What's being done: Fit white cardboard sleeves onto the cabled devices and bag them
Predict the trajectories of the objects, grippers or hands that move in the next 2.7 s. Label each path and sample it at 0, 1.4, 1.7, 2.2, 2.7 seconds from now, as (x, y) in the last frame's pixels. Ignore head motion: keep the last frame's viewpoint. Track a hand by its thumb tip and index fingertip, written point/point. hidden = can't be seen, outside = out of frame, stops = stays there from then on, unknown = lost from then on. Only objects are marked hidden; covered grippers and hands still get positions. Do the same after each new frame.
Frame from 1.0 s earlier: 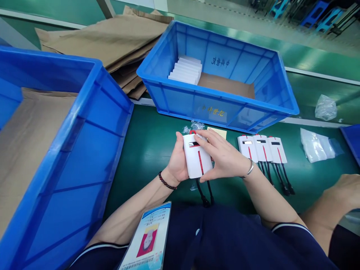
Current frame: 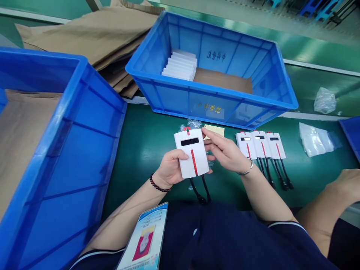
red device with two black cables: (192, 153) (197, 149) (196, 152) (217, 149) (220, 155)
white cardboard sleeve: (192, 153) (197, 149) (196, 152) (216, 150) (220, 155)
left hand: (192, 157)/(207, 136) (195, 153)/(197, 149) (197, 158)/(197, 153) (212, 174)/(214, 163) (225, 163)/(215, 156)
right hand: (208, 146)/(198, 129) (201, 167)/(216, 171) (199, 167)/(213, 172) (232, 132)/(227, 145) (232, 135)/(219, 147)

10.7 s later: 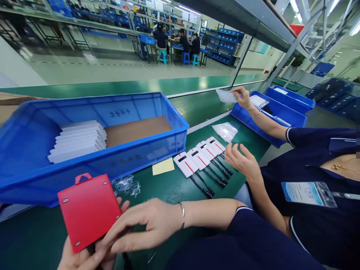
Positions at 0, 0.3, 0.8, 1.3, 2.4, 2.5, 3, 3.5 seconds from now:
red device with two black cables: (91, 211) (73, 219) (106, 214) (107, 212) (66, 240) (62, 243) (106, 239) (120, 233)
left hand: (83, 240)/(84, 209) (29, 256)/(79, 212) (85, 238)/(105, 206) (81, 242)/(110, 207) unknown
right hand: (83, 251)/(93, 224) (118, 232)/(133, 232) (131, 217)/(129, 217) (129, 232)/(132, 232) (124, 259)/(121, 255) (127, 236)/(121, 238) (125, 210)/(122, 212) (118, 218)/(121, 221)

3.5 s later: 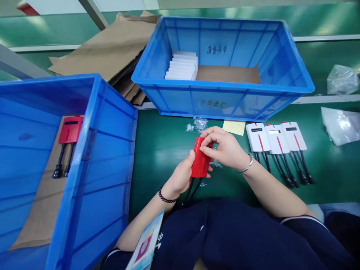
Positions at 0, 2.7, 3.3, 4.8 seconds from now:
red device with two black cables: (201, 157) (194, 130) (262, 129) (262, 138)
white cardboard sleeve: hidden hidden (183, 83) (201, 169)
left hand: (195, 147)/(210, 156) (180, 132)/(198, 122) (177, 88)/(181, 84) (207, 165)/(215, 156)
right hand: (203, 147)/(204, 150) (220, 173)/(212, 164) (241, 153)/(228, 151) (215, 164)/(213, 154)

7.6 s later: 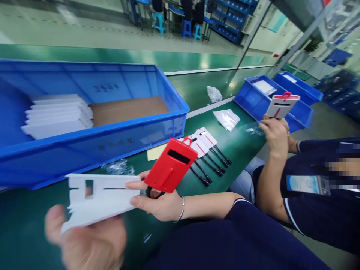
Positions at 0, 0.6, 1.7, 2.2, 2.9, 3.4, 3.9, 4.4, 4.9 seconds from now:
red device with two black cables: (171, 165) (166, 160) (60, 233) (72, 238) (84, 239) (106, 215) (108, 218) (98, 220) (101, 216)
white cardboard sleeve: (101, 199) (97, 209) (90, 212) (95, 198) (115, 190) (122, 206) (98, 231) (98, 221) (101, 217)
left hand: (91, 208)/(74, 193) (66, 220)/(79, 194) (16, 252)/(72, 208) (33, 230)/(61, 207) (22, 229)/(86, 205) (59, 210)/(109, 188) (58, 213)/(108, 185) (57, 210)/(109, 183) (47, 210)/(112, 179)
right hand: (126, 205)/(124, 189) (129, 195)/(129, 183) (107, 233)/(107, 224) (98, 230)/(85, 174) (120, 185)/(126, 176) (110, 206)/(97, 221) (116, 259)/(54, 238) (126, 238)/(55, 220) (128, 237)/(60, 215)

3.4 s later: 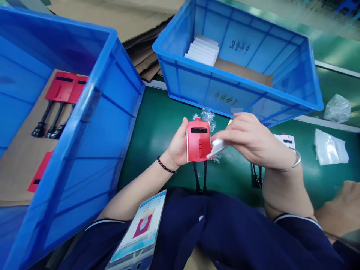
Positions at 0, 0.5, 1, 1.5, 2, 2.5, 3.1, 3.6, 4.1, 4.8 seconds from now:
red device with two black cables: (199, 141) (199, 144) (202, 141) (204, 139) (206, 137) (214, 145) (206, 131) (205, 135) (208, 133) (206, 128)
white cardboard sleeve: (219, 145) (198, 146) (202, 141) (204, 140) (206, 138) (214, 145) (206, 131) (205, 135) (208, 133) (206, 128)
left hand: (185, 118)/(211, 126) (183, 119)/(212, 124) (185, 117)/(215, 124) (185, 114)/(215, 122) (210, 140)/(215, 130) unknown
right hand: (226, 140)/(213, 142) (203, 170)/(191, 132) (207, 165)/(201, 123) (207, 165)/(200, 122) (208, 161)/(202, 119) (216, 126)/(208, 126) (222, 115)/(220, 121) (207, 143)/(220, 151) (214, 124)/(223, 135) (219, 134)/(220, 147)

